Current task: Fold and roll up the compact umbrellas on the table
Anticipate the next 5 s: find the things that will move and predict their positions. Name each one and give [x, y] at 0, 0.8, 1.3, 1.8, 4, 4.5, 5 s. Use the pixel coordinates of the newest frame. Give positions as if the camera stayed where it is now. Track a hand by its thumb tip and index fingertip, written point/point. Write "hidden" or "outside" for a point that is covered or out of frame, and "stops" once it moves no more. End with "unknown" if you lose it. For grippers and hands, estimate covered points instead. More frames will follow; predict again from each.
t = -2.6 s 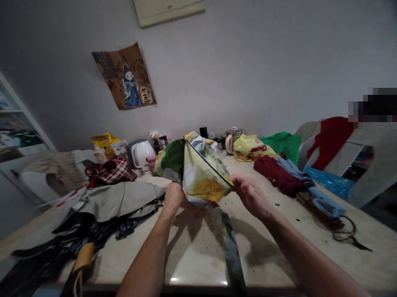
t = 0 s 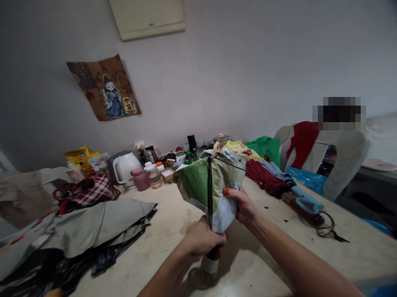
yellow and green patterned compact umbrella: [213, 194] [223, 192] [221, 190] [220, 189] [230, 215] [227, 199] [234, 191]
right hand: [223, 192]/[222, 186] [246, 182]/[229, 187] [234, 184]/[231, 186] [230, 181]/[228, 183] [235, 198]/[237, 197] [242, 186]/[243, 184] [243, 182]/[244, 180]

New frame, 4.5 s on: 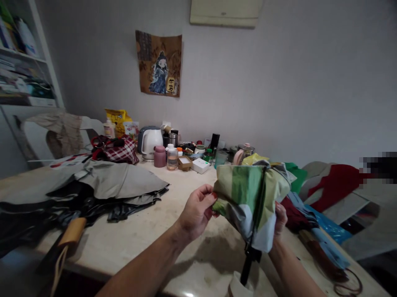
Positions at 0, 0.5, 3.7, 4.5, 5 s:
yellow and green patterned compact umbrella: [256, 210] [255, 205] [267, 201] [263, 209] [251, 222]
left hand: [221, 194]/[217, 197] [214, 187]/[211, 193] [244, 242]/[246, 232] [254, 237]/[240, 215] [245, 220]/[232, 215]
right hand: [272, 204]/[271, 203] [270, 201]/[270, 199] [280, 194]/[274, 190] [274, 195]/[269, 193] [259, 203]/[247, 196]

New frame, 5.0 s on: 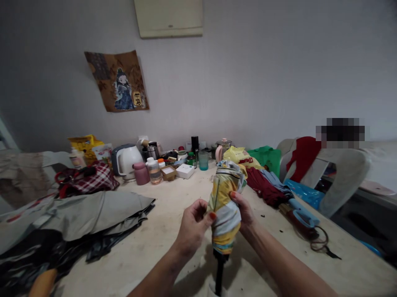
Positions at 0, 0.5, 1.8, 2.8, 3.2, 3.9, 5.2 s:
yellow and green patterned compact umbrella: [226, 214] [226, 211] [198, 199] [212, 205] [203, 203] [204, 206] [206, 207]
left hand: [218, 215]/[210, 213] [211, 215]/[210, 211] [206, 213]/[198, 196] [212, 215]/[213, 202] [211, 218]/[203, 200] [200, 221]/[208, 221] [210, 221]/[213, 214]
right hand: [230, 194]/[221, 191] [229, 193]/[225, 190] [227, 182]/[231, 192] [219, 192]/[224, 200] [216, 192]/[221, 201] [216, 198]/[221, 207] [223, 188]/[226, 199]

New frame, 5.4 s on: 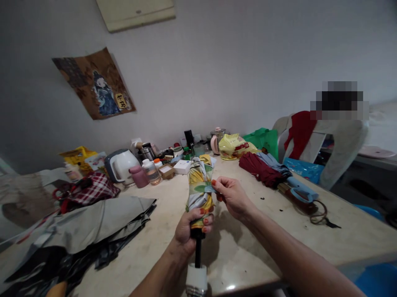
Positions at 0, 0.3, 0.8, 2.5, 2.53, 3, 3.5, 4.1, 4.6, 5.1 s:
yellow and green patterned compact umbrella: [200, 200] [199, 203] [203, 211] [172, 250] [168, 261] [178, 231] [237, 186] [251, 189] stops
grey umbrella with black lining and wooden handle: [85, 236] [85, 236] [85, 236] [85, 236] [85, 236] [85, 236] [85, 236] [85, 236] [78, 249] [41, 233]
left hand: [204, 214]/[207, 205] [203, 217]/[209, 208] [201, 215]/[223, 222] unknown
right hand: [211, 180]/[218, 191] [208, 183]/[216, 194] [207, 186]/[202, 189] [195, 255]/[187, 215] [195, 265]/[184, 221] [202, 230]/[200, 203] [237, 187]/[237, 176] [215, 201]/[213, 195] [213, 200]/[211, 194] [211, 200]/[208, 196]

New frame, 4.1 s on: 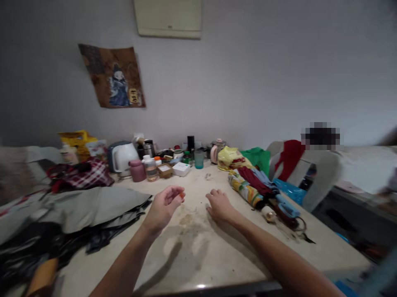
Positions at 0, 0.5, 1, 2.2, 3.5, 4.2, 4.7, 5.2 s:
grey umbrella with black lining and wooden handle: [79, 219] [73, 229] [54, 204] [181, 193] [212, 218] [215, 214] [206, 215] [208, 223]
left hand: [184, 193]/[183, 191] [72, 253]/[62, 249] [77, 239]/[65, 234] [152, 138]/[149, 137] [187, 149]/[182, 121] [156, 174]/[152, 179] unknown
right hand: [213, 205]/[211, 199] [211, 203]/[209, 198] [210, 203]/[206, 199] [229, 175]/[224, 167] [202, 133]/[206, 140] [198, 157]/[203, 159] [207, 165]/[207, 164] [199, 171]/[203, 170]

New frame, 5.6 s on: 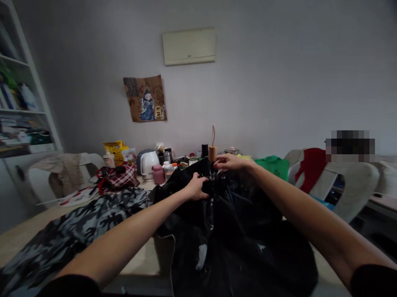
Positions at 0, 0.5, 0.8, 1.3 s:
grey umbrella with black lining and wooden handle: [220, 223] [207, 219] [204, 220] [195, 217]
left hand: [207, 196]/[207, 178] [186, 190]/[196, 185] [186, 189]/[187, 187] [182, 179]/[181, 178]

